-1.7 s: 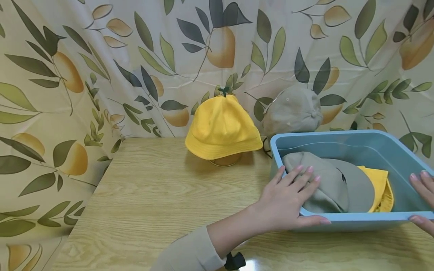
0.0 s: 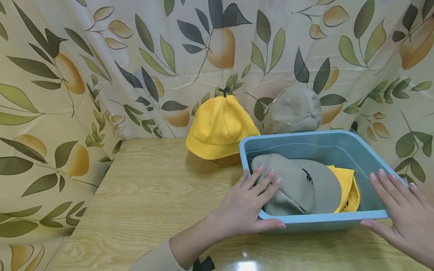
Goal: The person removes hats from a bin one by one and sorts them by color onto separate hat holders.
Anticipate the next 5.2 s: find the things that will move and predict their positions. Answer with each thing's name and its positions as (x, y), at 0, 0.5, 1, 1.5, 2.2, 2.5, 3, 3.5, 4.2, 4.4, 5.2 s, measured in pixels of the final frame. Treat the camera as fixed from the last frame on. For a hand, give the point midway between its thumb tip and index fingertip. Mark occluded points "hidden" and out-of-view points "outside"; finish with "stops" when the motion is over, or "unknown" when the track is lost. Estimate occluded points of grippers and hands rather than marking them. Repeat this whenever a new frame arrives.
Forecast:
blue plastic bin: (319, 182) (305, 182) (289, 183) (277, 183) (260, 184) (254, 183) (253, 179) stops
gray baseball cap with black letter R: (297, 186) (286, 186) (271, 186) (260, 186) (245, 187) (239, 186) (239, 182) stops
yellow bucket hat with green sprout: (344, 185) (334, 186) (322, 187) (309, 186) (296, 188) (291, 188) (292, 183) (289, 185) (286, 187) stops
left hand: (289, 202) (273, 203) (256, 202) (240, 201) (220, 202) (214, 200) (213, 192) stops
right hand: (369, 197) (356, 202) (339, 206) (323, 213) (306, 209) (299, 209) (297, 201) (300, 186) (260, 148) (247, 147) (227, 168)

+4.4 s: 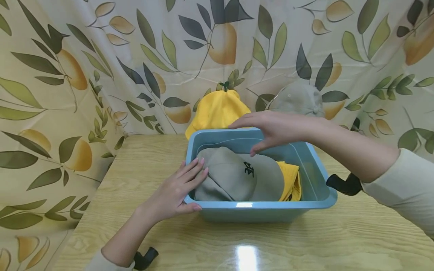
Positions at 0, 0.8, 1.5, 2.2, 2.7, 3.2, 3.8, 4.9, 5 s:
gray baseball cap with black letter R: (239, 177) (238, 178) (242, 171) (244, 147) (244, 138) (237, 138) (241, 127) (281, 64) (287, 57)
left hand: (213, 187) (212, 186) (211, 183) (231, 174) (234, 176) (226, 173) (226, 146) (258, 90) (264, 83)
right hand: (248, 143) (228, 164) (252, 160) (269, 130) (272, 120) (271, 113) (268, 123) (327, 89) (333, 81)

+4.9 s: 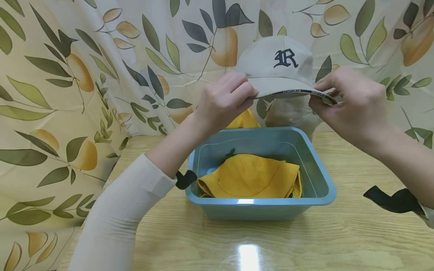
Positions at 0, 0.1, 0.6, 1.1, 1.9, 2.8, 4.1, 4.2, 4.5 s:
gray baseball cap with black letter R: (279, 66) (286, 60) (304, 50) (302, 78) (302, 107) stops
left hand: (258, 91) (263, 84) (285, 75) (289, 106) (295, 136) (265, 123) (222, 169) (222, 171) (221, 173)
right hand: (324, 89) (329, 82) (341, 72) (333, 101) (335, 131) (315, 118) (262, 133) (260, 136) (260, 152)

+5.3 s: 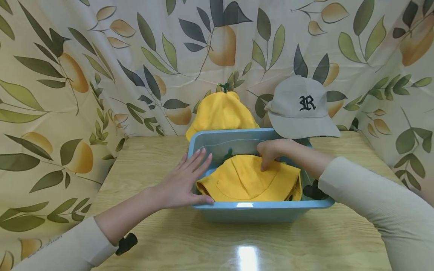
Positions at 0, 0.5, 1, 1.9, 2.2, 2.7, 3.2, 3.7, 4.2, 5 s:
yellow bucket hat with green sprout: (250, 179) (248, 177) (248, 164) (272, 145) (268, 154) (264, 155) (262, 157) (262, 131) (242, 101) (211, 26)
left hand: (219, 176) (219, 174) (218, 171) (216, 151) (225, 140) (237, 115) (234, 113) (216, 131) (191, 117) (155, 50)
right hand: (270, 166) (260, 161) (270, 135) (303, 111) (295, 114) (279, 101) (284, 120) (311, 91) (313, 97) (286, 47)

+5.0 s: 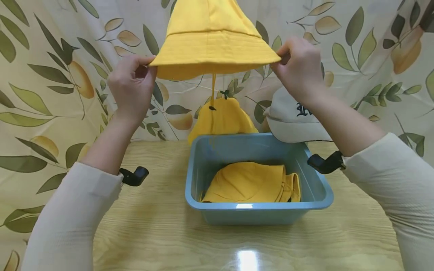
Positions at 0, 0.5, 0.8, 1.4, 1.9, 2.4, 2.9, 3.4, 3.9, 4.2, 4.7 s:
yellow bucket hat with green sprout: (213, 39) (203, 38) (212, 60) (218, 103) (221, 114) stops
left hand: (161, 59) (162, 64) (178, 87) (193, 122) (197, 135) (204, 139) (215, 161) (226, 179) (228, 181) (227, 180) (226, 178)
right hand: (282, 57) (261, 63) (264, 81) (262, 116) (262, 127) (264, 129) (255, 134) (248, 151) (261, 166) (266, 169) (263, 169)

